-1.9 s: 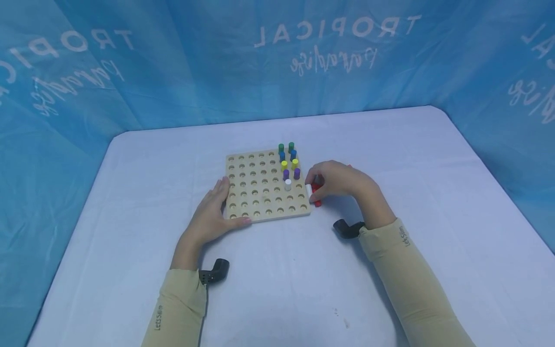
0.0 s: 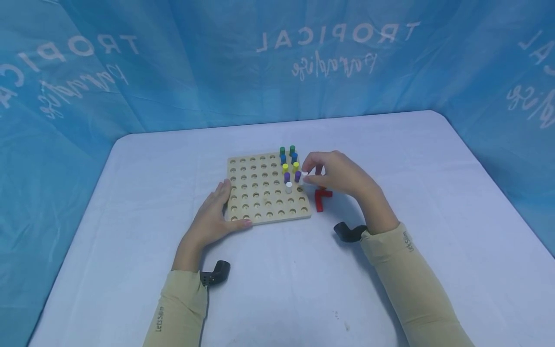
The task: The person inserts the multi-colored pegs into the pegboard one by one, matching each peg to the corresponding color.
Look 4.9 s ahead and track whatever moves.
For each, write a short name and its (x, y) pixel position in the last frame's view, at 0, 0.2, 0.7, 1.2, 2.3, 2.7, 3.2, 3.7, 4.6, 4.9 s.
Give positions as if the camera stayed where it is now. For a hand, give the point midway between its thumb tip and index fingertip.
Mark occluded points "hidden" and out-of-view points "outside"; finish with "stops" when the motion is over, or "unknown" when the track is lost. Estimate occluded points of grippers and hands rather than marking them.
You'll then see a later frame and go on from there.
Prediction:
right hand: (306, 179) (305, 180) (303, 183) (302, 185) (301, 190) (303, 187) (314, 172) (323, 172) (322, 179) (320, 181)

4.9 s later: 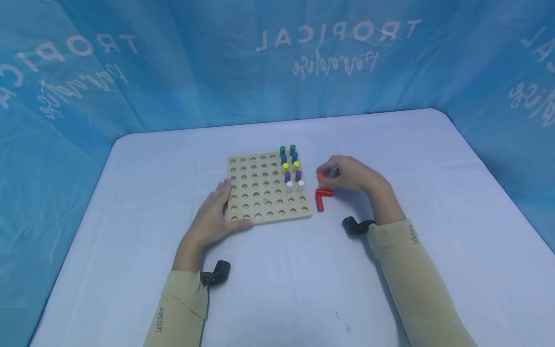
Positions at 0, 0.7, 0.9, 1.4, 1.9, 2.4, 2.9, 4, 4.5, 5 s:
orange peg: (321, 179) (321, 179) (322, 178) (323, 177) (323, 168) (322, 164) (321, 163) (312, 165) (305, 170) (297, 182)
right hand: (321, 180) (322, 181) (322, 182) (322, 181) (323, 172) (321, 168) (320, 166) (313, 165) (306, 171) (295, 187)

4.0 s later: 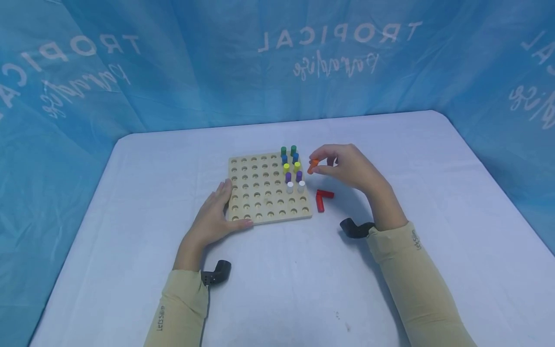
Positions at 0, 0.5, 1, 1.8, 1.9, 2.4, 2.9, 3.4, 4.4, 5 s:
orange peg: (313, 166) (306, 171) (298, 183) (293, 195) stops
right hand: (314, 166) (307, 171) (296, 187) (292, 200) (292, 200) (291, 202) (302, 182) (330, 164) (357, 167) (353, 173)

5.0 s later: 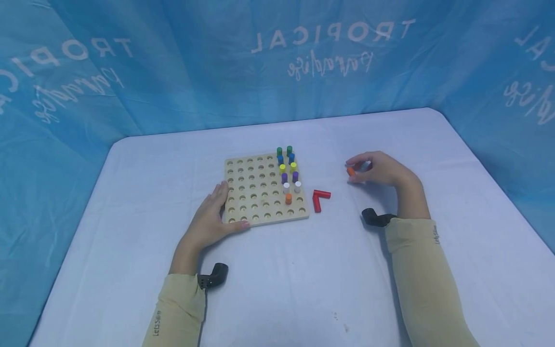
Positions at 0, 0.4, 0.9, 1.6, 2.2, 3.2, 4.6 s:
orange peg: (351, 173) (350, 172) (350, 170) (334, 161) (322, 172) (302, 193) (300, 197)
right hand: (350, 173) (348, 175) (349, 172) (333, 164) (320, 173) (302, 197) (305, 196)

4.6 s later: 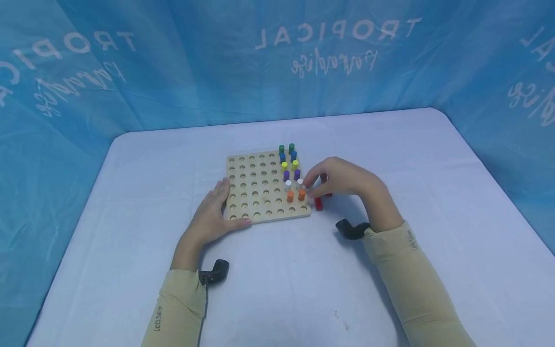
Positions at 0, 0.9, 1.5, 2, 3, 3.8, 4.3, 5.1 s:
red peg: (327, 195) (322, 192) (321, 188) (320, 180) (315, 166) (310, 169) (299, 179) (293, 201)
right hand: (307, 194) (320, 194) (319, 188) (319, 182) (315, 170) (311, 172) (299, 183) (293, 208)

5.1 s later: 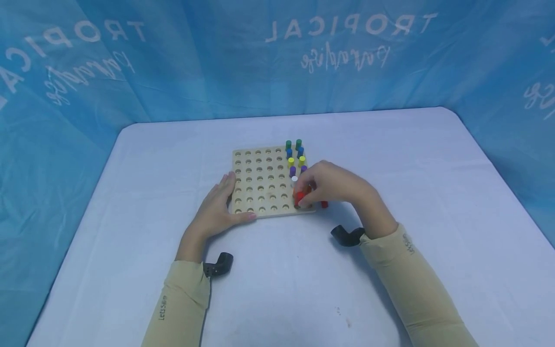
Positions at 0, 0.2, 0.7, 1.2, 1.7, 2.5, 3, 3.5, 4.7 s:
red peg: (324, 203) (324, 203) (324, 203) (324, 203) (324, 203) (324, 197) (324, 186) (321, 181) (354, 179)
right hand: (299, 204) (298, 205) (299, 209) (302, 195) (317, 179) (321, 197) (323, 187) (321, 184) (349, 180)

